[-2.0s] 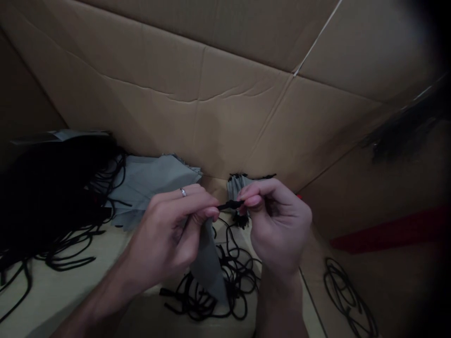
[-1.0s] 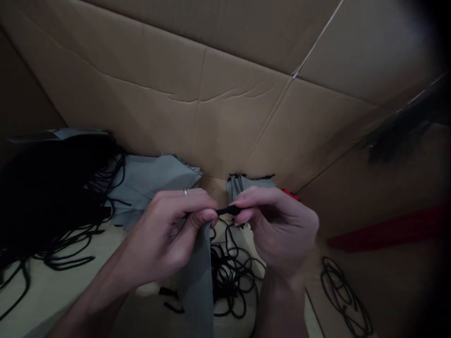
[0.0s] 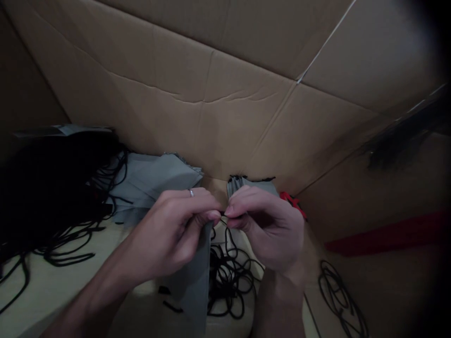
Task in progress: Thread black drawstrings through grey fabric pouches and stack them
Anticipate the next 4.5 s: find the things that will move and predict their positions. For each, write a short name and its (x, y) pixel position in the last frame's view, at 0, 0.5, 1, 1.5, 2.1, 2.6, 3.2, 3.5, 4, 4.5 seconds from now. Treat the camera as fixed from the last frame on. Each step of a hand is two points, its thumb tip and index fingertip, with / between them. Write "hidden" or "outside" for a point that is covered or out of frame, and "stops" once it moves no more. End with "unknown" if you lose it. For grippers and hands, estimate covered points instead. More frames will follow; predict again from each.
grey INTEX pouch with black drawstring: (192, 282) (202, 247) (209, 237) (207, 238) (202, 287) (199, 291) (191, 293) (194, 290) (203, 287) (189, 271)
left hand: (214, 211)/(217, 233) (209, 204)/(218, 222) (207, 208)/(225, 223) (207, 206)/(225, 218) (229, 213)/(226, 240) (229, 218)/(227, 242) (222, 211)/(216, 240) (223, 212)/(219, 240) (224, 208)/(217, 237) (192, 191)/(206, 208)
right hand: (225, 217)/(227, 218) (223, 216)/(229, 205) (233, 206)/(238, 215) (255, 202)/(258, 198) (237, 222)/(241, 203) (253, 228)/(246, 218) (251, 202)/(251, 208) (264, 195)/(257, 213) (290, 196)/(272, 195) (222, 204)/(217, 206)

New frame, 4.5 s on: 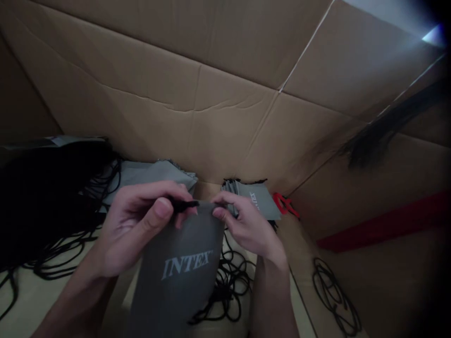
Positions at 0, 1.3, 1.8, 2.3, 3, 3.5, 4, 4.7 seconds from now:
grey INTEX pouch with black drawstring: (180, 269) (212, 210) (201, 234) (184, 240) (202, 224) (194, 217) (188, 213) (202, 216)
left hand: (179, 193)/(195, 209) (200, 196)/(205, 197) (203, 206)/(209, 209) (209, 201)/(205, 198) (213, 208)/(211, 202) (213, 211)/(205, 205) (209, 203)/(205, 197) (204, 200)/(203, 198)
right hand: (213, 206)/(209, 209) (239, 195)/(233, 199) (215, 209)/(208, 224) (215, 201)/(206, 212) (216, 196)/(213, 201) (211, 204)/(209, 205) (213, 201)/(205, 196) (210, 202)/(206, 202)

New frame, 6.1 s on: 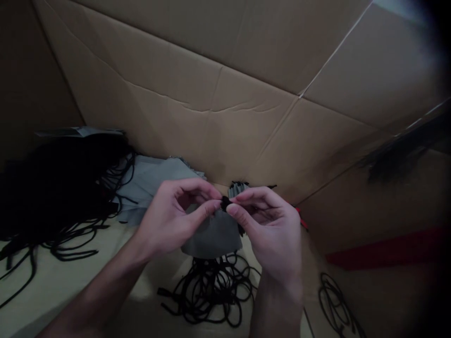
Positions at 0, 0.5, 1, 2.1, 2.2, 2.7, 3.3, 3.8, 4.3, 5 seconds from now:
grey INTEX pouch with black drawstring: (213, 233) (216, 236) (213, 243) (219, 237) (219, 233) (216, 241) (213, 240) (218, 246) (220, 220) (234, 220)
left hand: (224, 203)/(223, 201) (225, 201)/(222, 205) (230, 203)/(226, 204) (223, 199)/(223, 203) (223, 199)/(223, 204) (228, 198)/(221, 203) (225, 195)/(218, 202) (218, 189)/(211, 198) (215, 188)/(215, 192) (225, 203)/(235, 205)
right hand: (227, 204)/(239, 199) (225, 202)/(237, 199) (228, 204)/(237, 198) (224, 199)/(230, 193) (224, 200)/(226, 195) (225, 201)/(227, 196) (221, 203)/(220, 195) (221, 206)/(220, 206) (231, 197)/(228, 198) (239, 196)/(241, 193)

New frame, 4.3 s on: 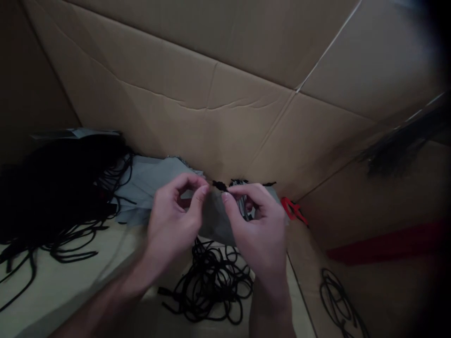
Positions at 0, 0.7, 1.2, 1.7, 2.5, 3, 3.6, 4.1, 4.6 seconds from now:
grey INTEX pouch with black drawstring: (217, 218) (231, 217) (228, 222) (228, 223) (213, 216) (211, 228) (203, 236) (198, 222) (188, 249)
left hand: (212, 187)/(211, 191) (222, 201)/(232, 203) (224, 207)/(236, 205) (234, 208)/(234, 205) (222, 207)/(222, 202) (219, 211)/(217, 199) (215, 209)/(223, 201) (219, 211)/(214, 202) (219, 212)/(216, 201)
right hand: (227, 195)/(224, 196) (235, 194)/(238, 191) (228, 200)/(234, 204) (238, 197)/(239, 208) (242, 200)/(241, 211) (220, 220)/(227, 218) (228, 210)/(230, 211) (246, 199)/(241, 215) (214, 236)/(224, 220)

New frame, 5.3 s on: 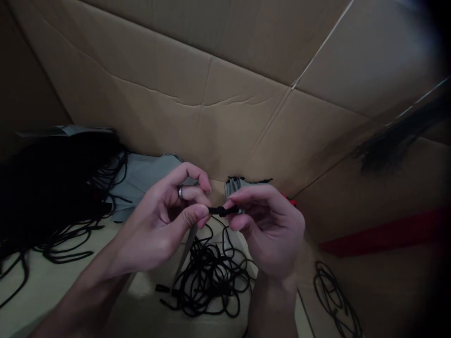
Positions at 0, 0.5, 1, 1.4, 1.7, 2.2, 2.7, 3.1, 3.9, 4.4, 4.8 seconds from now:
grey INTEX pouch with black drawstring: (187, 246) (189, 261) (183, 262) (190, 275) (185, 259) (188, 257) (182, 250) (178, 264) (201, 248) (188, 242) (178, 251)
left hand: (219, 203)/(209, 193) (224, 217)/(211, 202) (225, 219)/(215, 202) (219, 219)/(213, 203) (219, 212)/(211, 198) (222, 218)/(215, 203) (205, 191)/(202, 182) (220, 211)/(214, 188) (187, 181)/(193, 166) (125, 146)/(152, 148) (108, 148)/(145, 148)
right hand: (225, 217)/(231, 204) (246, 196)/(247, 213) (219, 228)/(224, 223) (229, 239)/(226, 221) (235, 216)/(237, 201) (244, 194)/(240, 208) (219, 218)/(224, 188) (212, 227)/(216, 218) (231, 198)/(229, 192) (264, 190)/(251, 188) (295, 201)/(258, 197)

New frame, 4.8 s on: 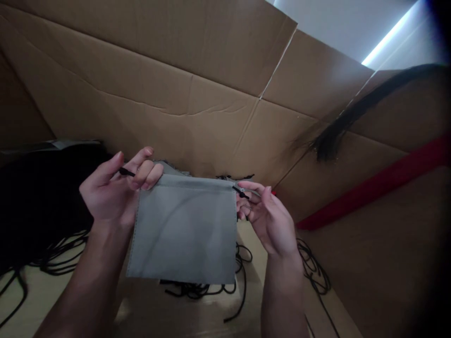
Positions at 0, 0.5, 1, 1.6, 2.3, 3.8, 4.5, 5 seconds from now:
grey INTEX pouch with black drawstring: (185, 228) (197, 215) (233, 255) (251, 258) (254, 251) (222, 254) (271, 172) (247, 193)
left hand: (124, 156)/(151, 154) (194, 183)/(195, 180) (214, 228)/(213, 204) (218, 241)/(220, 232) (204, 207)/(203, 210) (216, 229)/(208, 236) (169, 185)/(161, 184) (173, 206)/(170, 188)
right hand: (265, 183)/(241, 185) (206, 245)/(222, 213) (256, 242)/(249, 243) (272, 252)/(265, 248) (277, 246)/(269, 244) (257, 236)/(254, 236) (265, 188)/(261, 182) (235, 207)/(236, 201)

